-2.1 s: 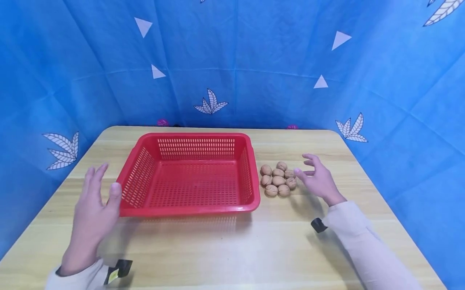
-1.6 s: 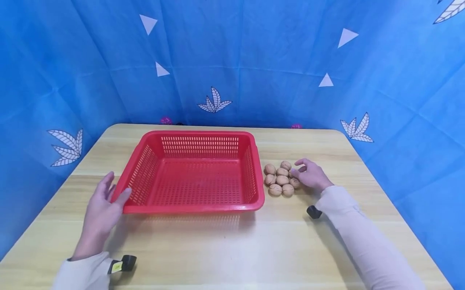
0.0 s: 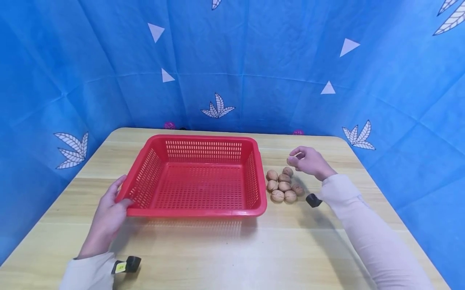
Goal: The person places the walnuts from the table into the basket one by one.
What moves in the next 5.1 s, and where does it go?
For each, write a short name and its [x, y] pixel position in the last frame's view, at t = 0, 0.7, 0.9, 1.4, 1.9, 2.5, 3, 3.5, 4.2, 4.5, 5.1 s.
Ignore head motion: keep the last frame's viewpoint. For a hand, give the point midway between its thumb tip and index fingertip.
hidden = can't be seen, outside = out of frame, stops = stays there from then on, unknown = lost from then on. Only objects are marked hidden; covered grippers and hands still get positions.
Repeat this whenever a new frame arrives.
brown walnut: [292, 161] [279, 153] [276, 151] [262, 149] [246, 149] [232, 153] [223, 160] [224, 174] [226, 177] stops
left hand: [124, 185] [124, 186] [124, 186] [124, 186] [125, 186] [124, 186] [125, 178] [131, 175] stops
right hand: [287, 158] [273, 152] [269, 150] [255, 147] [239, 148] [225, 152] [217, 161] [218, 178] [218, 182] [214, 169] [229, 147]

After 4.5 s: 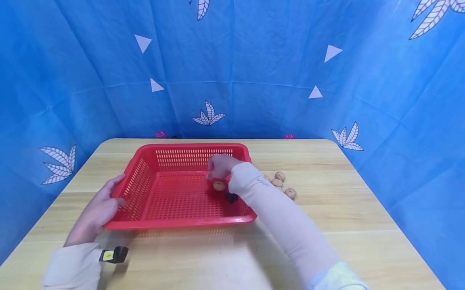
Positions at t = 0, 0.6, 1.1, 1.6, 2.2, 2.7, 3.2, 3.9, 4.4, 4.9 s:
brown walnut: [291, 193] [291, 193] [291, 193] [291, 193] [289, 192] [291, 189] [290, 177] [279, 168] [264, 160] [252, 156]
right hand: [205, 176] [219, 153] [253, 153] [285, 169] [285, 188] [287, 186] [287, 174] [278, 165] [261, 158] [248, 153]

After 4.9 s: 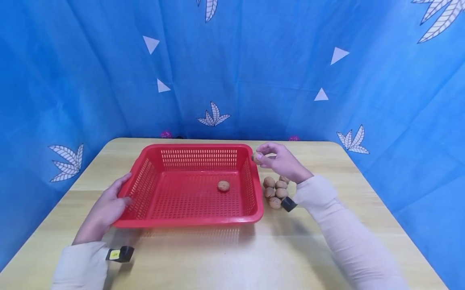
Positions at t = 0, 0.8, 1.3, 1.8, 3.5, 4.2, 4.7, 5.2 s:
brown walnut: [258, 158] [242, 155] [229, 159] [220, 163] [217, 189] [217, 198] [221, 200] [221, 200]
right hand: [253, 155] [237, 152] [225, 156] [213, 162] [210, 192] [210, 201] [207, 198] [210, 172]

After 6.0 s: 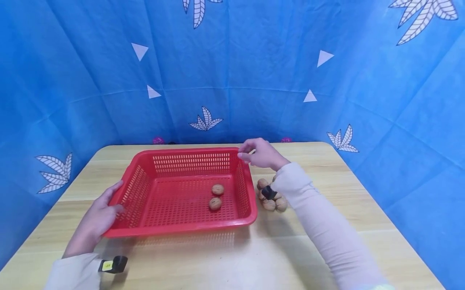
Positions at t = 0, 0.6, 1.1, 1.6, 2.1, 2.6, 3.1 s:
brown walnut: [278, 179] [278, 179] [278, 179] [277, 178] [276, 174] [274, 169] [263, 161]
right hand: [236, 155] [263, 158] [272, 170] [273, 180] [271, 172] [268, 167] [258, 159]

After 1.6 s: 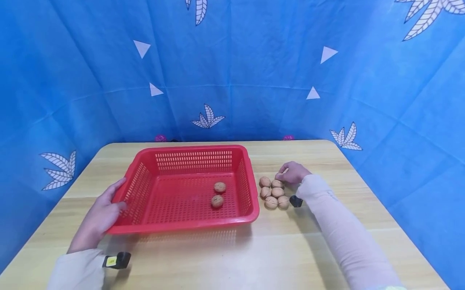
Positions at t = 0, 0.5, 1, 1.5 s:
brown walnut: [280, 176] [278, 173] [276, 167] [266, 159]
right hand: [275, 178] [273, 171] [271, 166] [260, 157]

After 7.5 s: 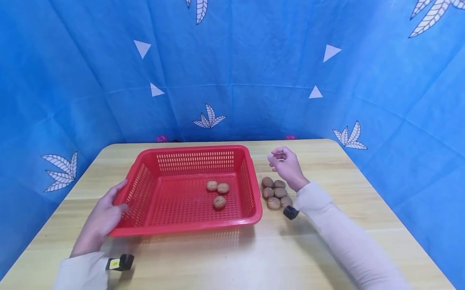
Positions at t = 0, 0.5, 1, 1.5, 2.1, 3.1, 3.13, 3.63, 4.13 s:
brown walnut: [279, 184] [279, 184] [279, 185] [279, 177] [269, 163] [251, 153] [250, 152] [238, 152] [228, 156]
right hand: [267, 155] [276, 174] [275, 185] [274, 175] [265, 162] [247, 151] [246, 151] [233, 148] [222, 152]

